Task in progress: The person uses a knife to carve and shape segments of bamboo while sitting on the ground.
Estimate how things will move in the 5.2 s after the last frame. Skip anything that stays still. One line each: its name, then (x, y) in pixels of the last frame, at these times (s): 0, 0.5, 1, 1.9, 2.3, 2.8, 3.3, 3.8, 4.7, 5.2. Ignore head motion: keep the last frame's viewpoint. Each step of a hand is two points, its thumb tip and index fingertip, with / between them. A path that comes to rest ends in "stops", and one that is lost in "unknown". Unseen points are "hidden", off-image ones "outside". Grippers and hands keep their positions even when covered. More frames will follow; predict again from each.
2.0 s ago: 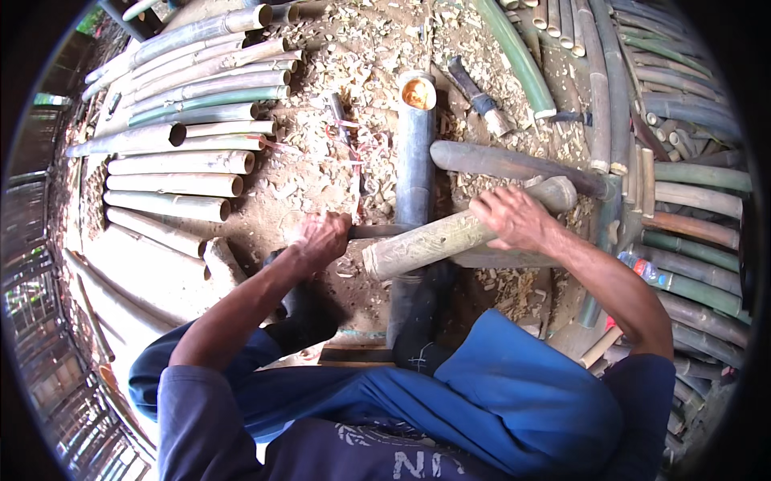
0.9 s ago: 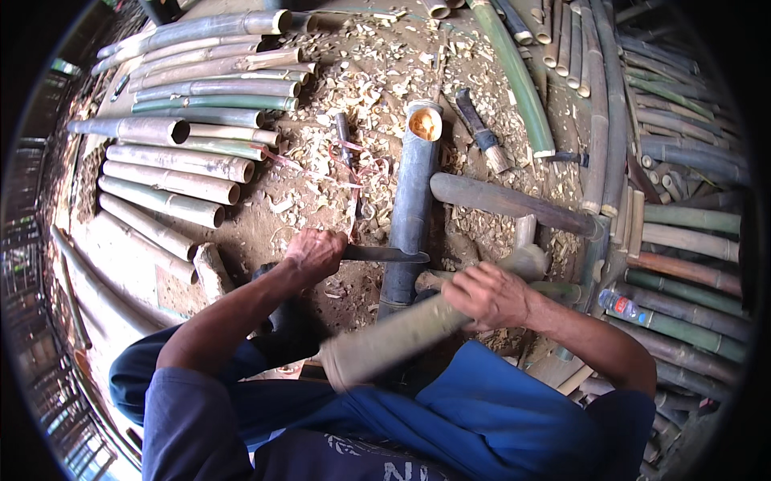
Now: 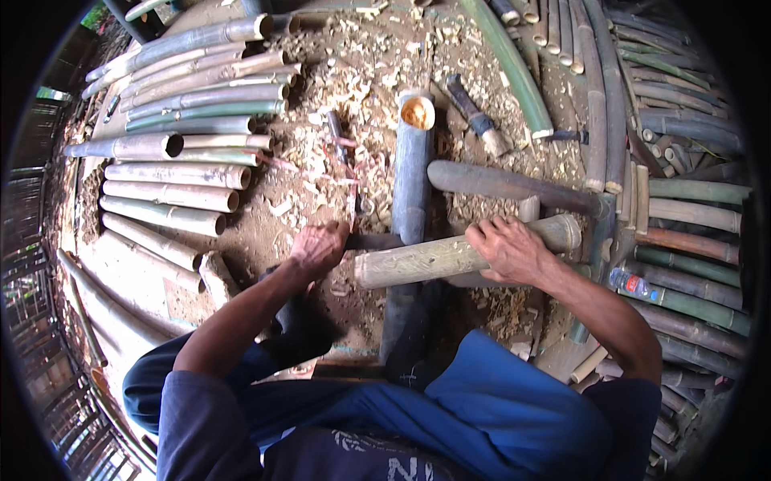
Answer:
dark-bladed knife: (366, 242) (374, 196) (379, 197) (373, 201) (392, 190) (376, 229) (369, 247) (366, 241) (366, 240) (362, 235)
pale bamboo mallet: (465, 254) (505, 207) (508, 220) (461, 235) (509, 231) (503, 249) (500, 251) (465, 252) (444, 269) (447, 259)
left hand: (337, 241)/(337, 232) (364, 211)/(342, 208) (366, 204)/(347, 198) (368, 209)/(354, 207) (361, 182)/(344, 180) (350, 240)/(339, 225) (345, 255)/(334, 243) (335, 236)/(330, 238) (332, 235)/(331, 231) (335, 231)/(334, 224)
right hand: (484, 270)/(473, 233) (502, 263)/(520, 208) (507, 265)/(522, 214) (459, 263)/(478, 219) (507, 261)/(501, 247) (499, 286)/(495, 268) (490, 282)/(496, 254) (484, 265)/(466, 229) (465, 258)/(454, 240) (468, 266)/(454, 237)

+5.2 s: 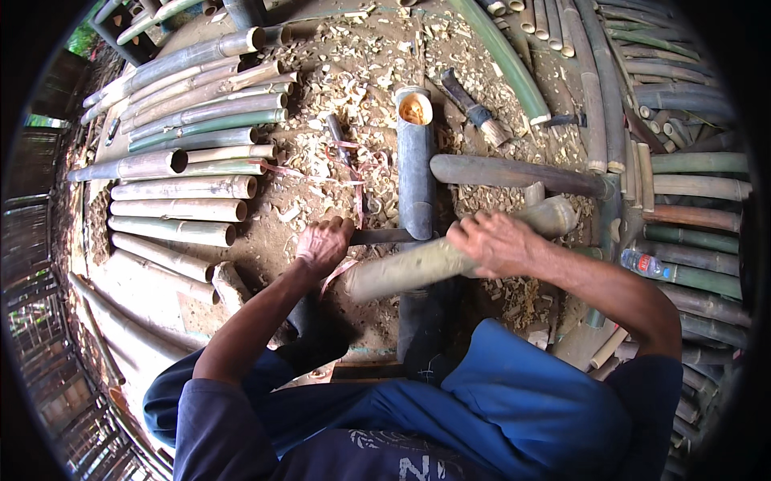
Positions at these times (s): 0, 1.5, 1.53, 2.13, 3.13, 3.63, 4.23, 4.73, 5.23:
dark-bladed knife: (372, 237) (371, 199) (371, 200) (369, 201) (368, 246) (366, 243) (366, 236) (334, 225) (375, 199)
pale bamboo mallet: (458, 254) (495, 216) (494, 216) (472, 202) (480, 223) (454, 240) (450, 237) (447, 234) (512, 208)
left hand: (345, 234)/(344, 228) (355, 206)/(327, 202) (354, 206)/(327, 202) (352, 205)/(330, 204) (345, 259)/(347, 232) (335, 244)/(334, 240) (329, 242)/(340, 222) (337, 241)/(353, 223) (358, 207)/(326, 208)
right hand: (480, 259)/(463, 230) (492, 273)/(510, 220) (491, 272)/(510, 219) (467, 244)/(485, 188) (474, 255)/(489, 205) (477, 253)/(454, 219) (462, 255)/(448, 227) (473, 251)/(467, 213) (506, 233)/(510, 201)

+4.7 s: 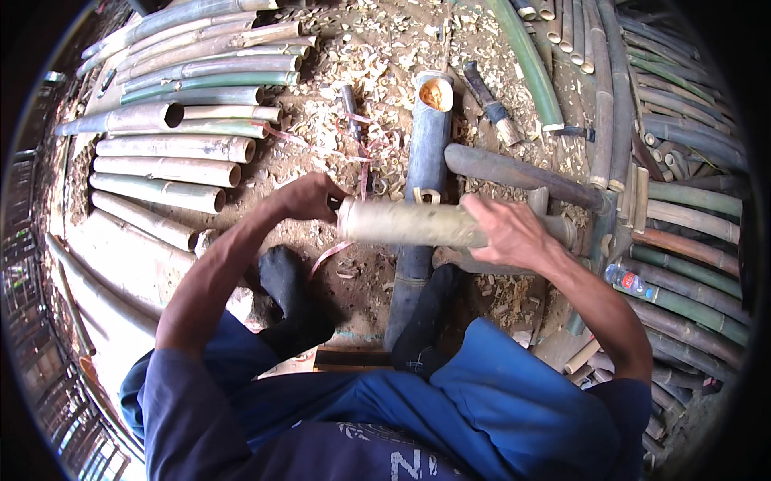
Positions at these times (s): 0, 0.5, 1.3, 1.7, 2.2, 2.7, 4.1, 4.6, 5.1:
dark-bladed knife: (334, 202) (383, 180) (375, 181) (374, 182) (372, 184) (373, 251) (377, 186) (370, 186) (367, 240)
pale bamboo mallet: (453, 226) (524, 211) (476, 230) (476, 223) (484, 198) (484, 200) (498, 183) (469, 218) (487, 216)
left hand: (336, 219)/(354, 202) (365, 185)/(329, 182) (361, 186)/(332, 176) (360, 184)/(333, 178) (358, 187)/(330, 187) (348, 247)/(356, 221) (358, 189)/(329, 182) (356, 188)/(330, 182) (356, 234)/(328, 222)
right hand: (477, 247)/(477, 208) (517, 234)/(521, 203) (474, 251)/(492, 193) (469, 241)/(485, 182) (463, 222)/(483, 164) (479, 232)/(493, 179) (486, 204)/(503, 164) (463, 243)/(479, 184) (478, 241)/(494, 181)

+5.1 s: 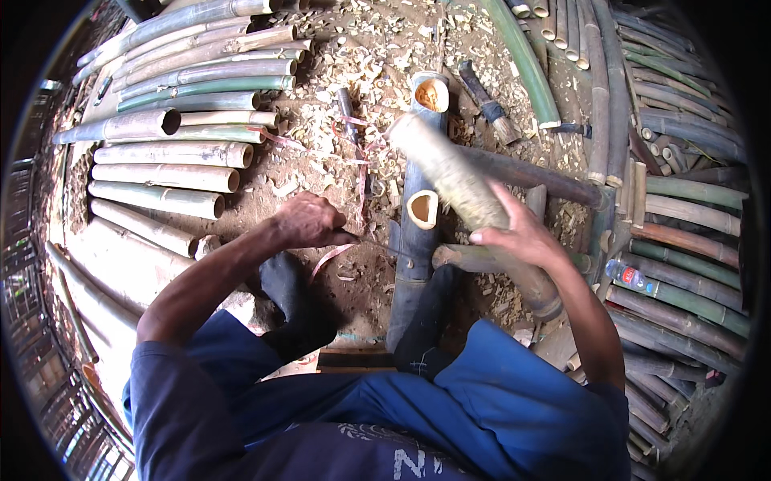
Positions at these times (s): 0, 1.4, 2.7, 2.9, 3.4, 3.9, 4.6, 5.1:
dark-bladed knife: (365, 242) (392, 227) (386, 222) (383, 218) (390, 216) (405, 184) (400, 188) (392, 187)
pale bamboo mallet: (483, 213) (520, 233) (462, 265) (484, 224) (467, 271) (526, 242) (523, 227) (507, 246)
left hand: (353, 236)/(325, 225) (367, 235)/(365, 211) (350, 220)/(351, 214) (350, 220)/(352, 213) (366, 231)/(375, 214) (390, 192)/(367, 189) (385, 195)/(365, 188) (383, 195)/(361, 188)
right hand: (475, 238)/(488, 178) (511, 269)/(526, 229) (485, 267)/(467, 234) (495, 248)/(478, 211) (486, 285)/(469, 243) (517, 279)/(530, 235) (517, 270)/(534, 218) (506, 271)/(522, 224)

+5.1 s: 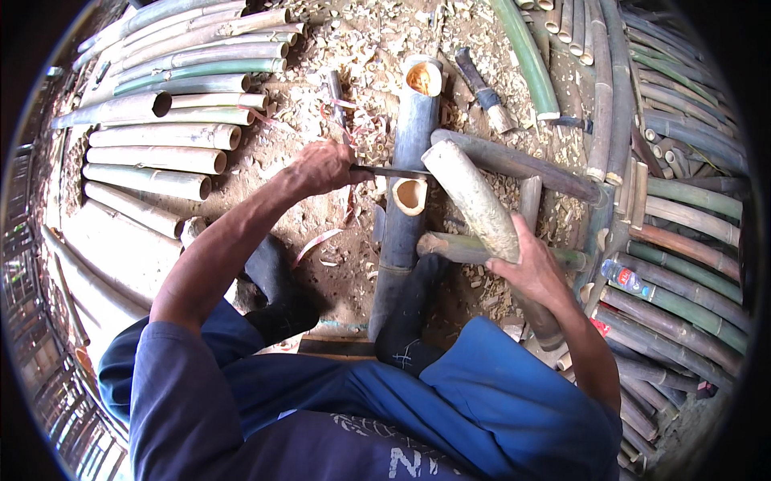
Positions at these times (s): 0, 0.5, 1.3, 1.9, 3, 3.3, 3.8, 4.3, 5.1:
dark-bladed knife: (381, 171) (383, 170) (377, 175) (379, 210) (367, 201) (366, 203) (358, 182) (387, 178) (387, 181)
pale bamboo mallet: (496, 237) (515, 223) (535, 222) (517, 226) (472, 213) (473, 213) (485, 190) (518, 211) (499, 236)
left hand: (370, 178)/(349, 172) (365, 178)/(347, 172) (360, 183)/(340, 179) (353, 215)/(351, 193) (335, 202)/(338, 199) (338, 197)/(342, 192) (362, 193)/(358, 188) (373, 187)/(353, 182) (372, 188)/(351, 183)
right hand: (494, 263)/(514, 215) (501, 256)/(523, 210) (512, 255)/(537, 220) (506, 255)/(523, 214) (479, 239)/(463, 202) (480, 235)/(464, 195) (498, 216)/(499, 165) (506, 242)/(525, 198) (498, 264)/(519, 225)

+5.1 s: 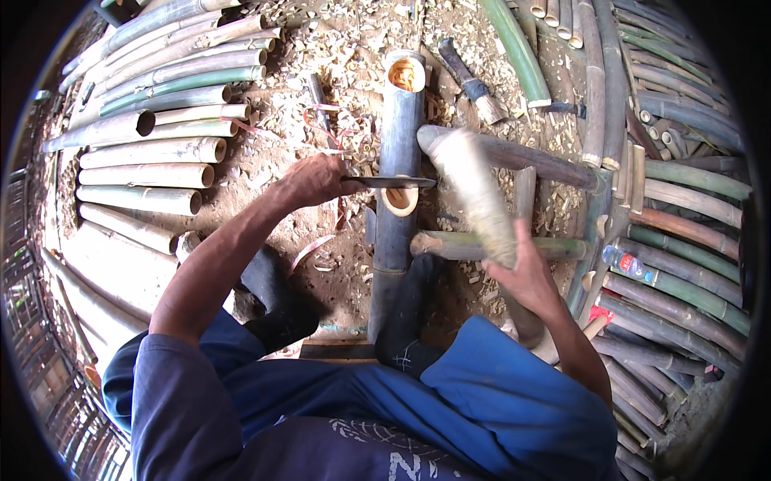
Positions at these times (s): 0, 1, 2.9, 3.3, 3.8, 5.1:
dark-bladed knife: (376, 182) (370, 207) (333, 183) (271, 104) (269, 122) (269, 122)
pale bamboo mallet: (493, 231) (493, 248) (457, 225) (476, 228) (492, 270) (496, 364)
left hand: (361, 190)/(340, 187) (345, 217)/(353, 188) (319, 191)/(305, 180) (268, 141)/(248, 113) (366, 224)/(370, 202) (379, 234)/(367, 235)
right hand: (493, 260)/(513, 218) (510, 265)/(508, 215) (457, 253)/(469, 203) (465, 269)/(496, 230) (531, 312)/(561, 306) (532, 333)/(550, 335)

